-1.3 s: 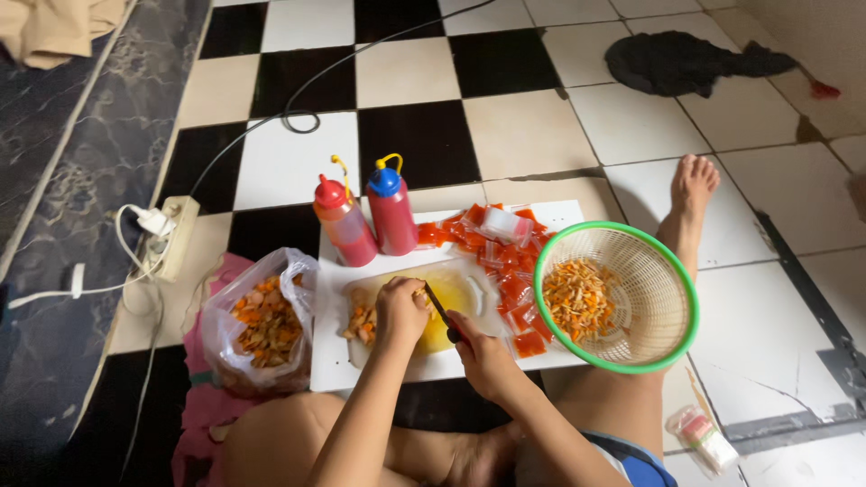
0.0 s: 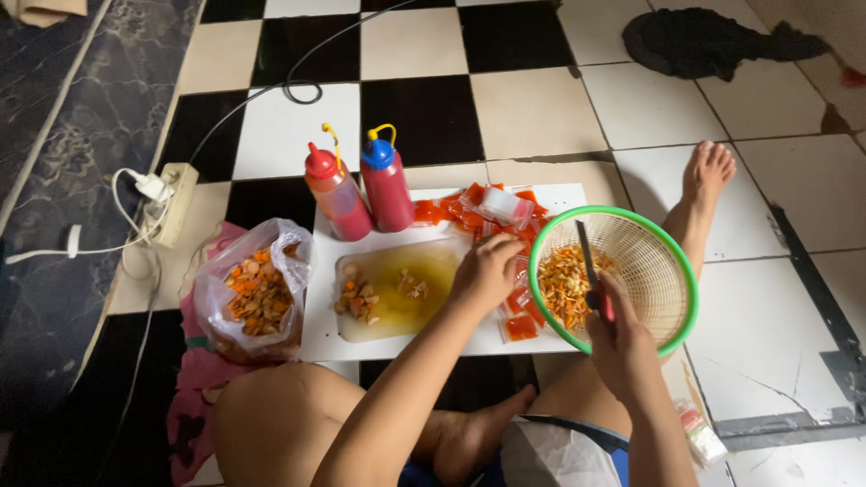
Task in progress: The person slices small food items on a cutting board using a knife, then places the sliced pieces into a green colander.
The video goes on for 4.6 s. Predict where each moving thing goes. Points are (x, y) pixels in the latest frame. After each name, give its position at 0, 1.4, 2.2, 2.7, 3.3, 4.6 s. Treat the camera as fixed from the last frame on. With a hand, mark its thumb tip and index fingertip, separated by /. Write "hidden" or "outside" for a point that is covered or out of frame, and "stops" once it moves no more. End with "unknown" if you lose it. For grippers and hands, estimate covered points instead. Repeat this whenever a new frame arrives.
knife with red and black handle: (595, 280) (440, 315) (645, 278) (515, 269) (423, 304) (435, 280)
handful of thin food slivers: (411, 284) (405, 286) (574, 265) hidden hidden hidden
left hand: (506, 261)/(521, 245) (415, 285)/(413, 276) (568, 265)/(568, 260) (467, 269)/(470, 257) (365, 271)/(361, 261) (368, 300)/(371, 282)
right hand: (589, 318)/(596, 278) (453, 335)/(443, 307) (661, 320)/(650, 283) (523, 308)/(523, 264) (438, 332)/(431, 302) (444, 310)/(441, 284)

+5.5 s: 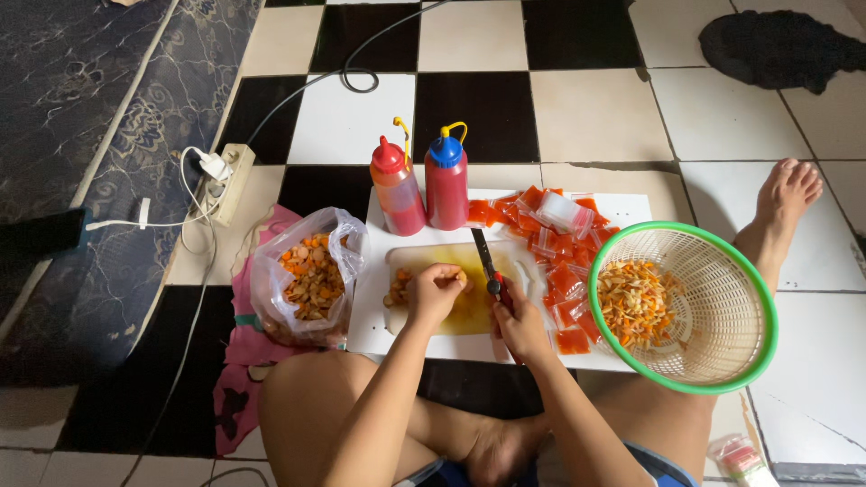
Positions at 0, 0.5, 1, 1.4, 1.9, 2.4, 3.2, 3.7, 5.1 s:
knife with red and black handle: (491, 276) (491, 275) (491, 275) (490, 291) (495, 298) (496, 297) (487, 300) (493, 312) (481, 300)
right hand: (494, 307)/(493, 281) (495, 306)/(494, 280) (493, 305)/(492, 279) (503, 320)/(500, 288) (510, 328)/(503, 296) (508, 328)/(503, 298) (498, 322)/(490, 292) (510, 342)/(500, 309) (492, 321)/(483, 294)

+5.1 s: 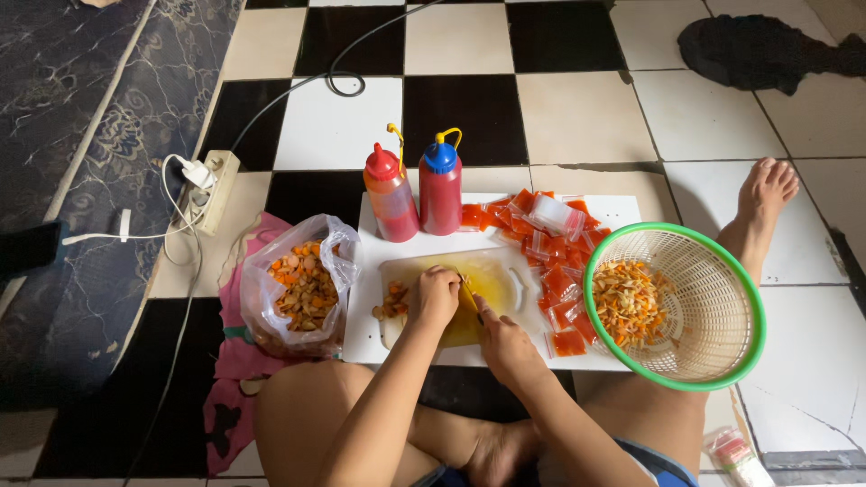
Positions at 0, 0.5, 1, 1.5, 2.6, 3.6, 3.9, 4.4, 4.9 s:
right hand: (488, 325)/(478, 297) (496, 331)/(483, 304) (498, 348)/(487, 312) (483, 333)/(473, 300) (498, 351)/(482, 315) (488, 348)/(476, 312) (495, 342)/(481, 310) (480, 333)/(468, 299) (496, 346)/(480, 312)

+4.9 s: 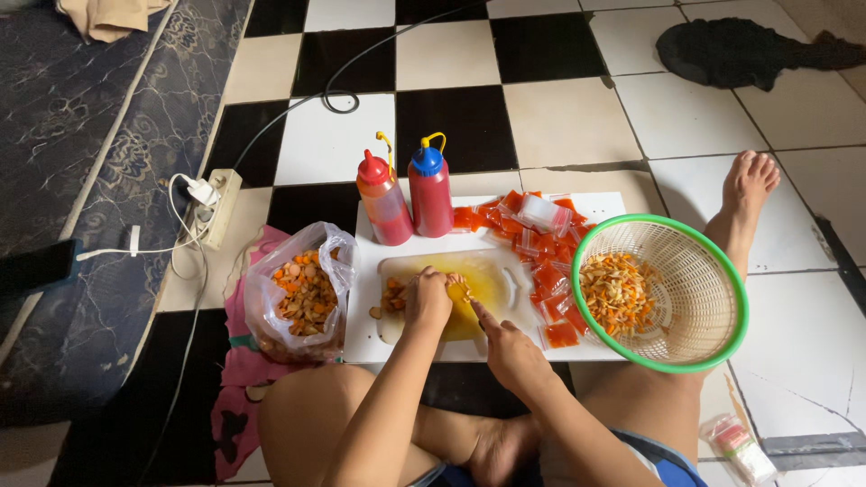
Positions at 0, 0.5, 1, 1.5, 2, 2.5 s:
knife with red and black handle: (474, 303) (465, 301) (463, 302) (474, 314) (466, 314) (453, 320)
left hand: (442, 284)/(448, 285) (441, 284)/(446, 286) (439, 285)/(441, 285) (440, 288)/(441, 289) (439, 292)/(441, 288) (407, 270)/(415, 265)

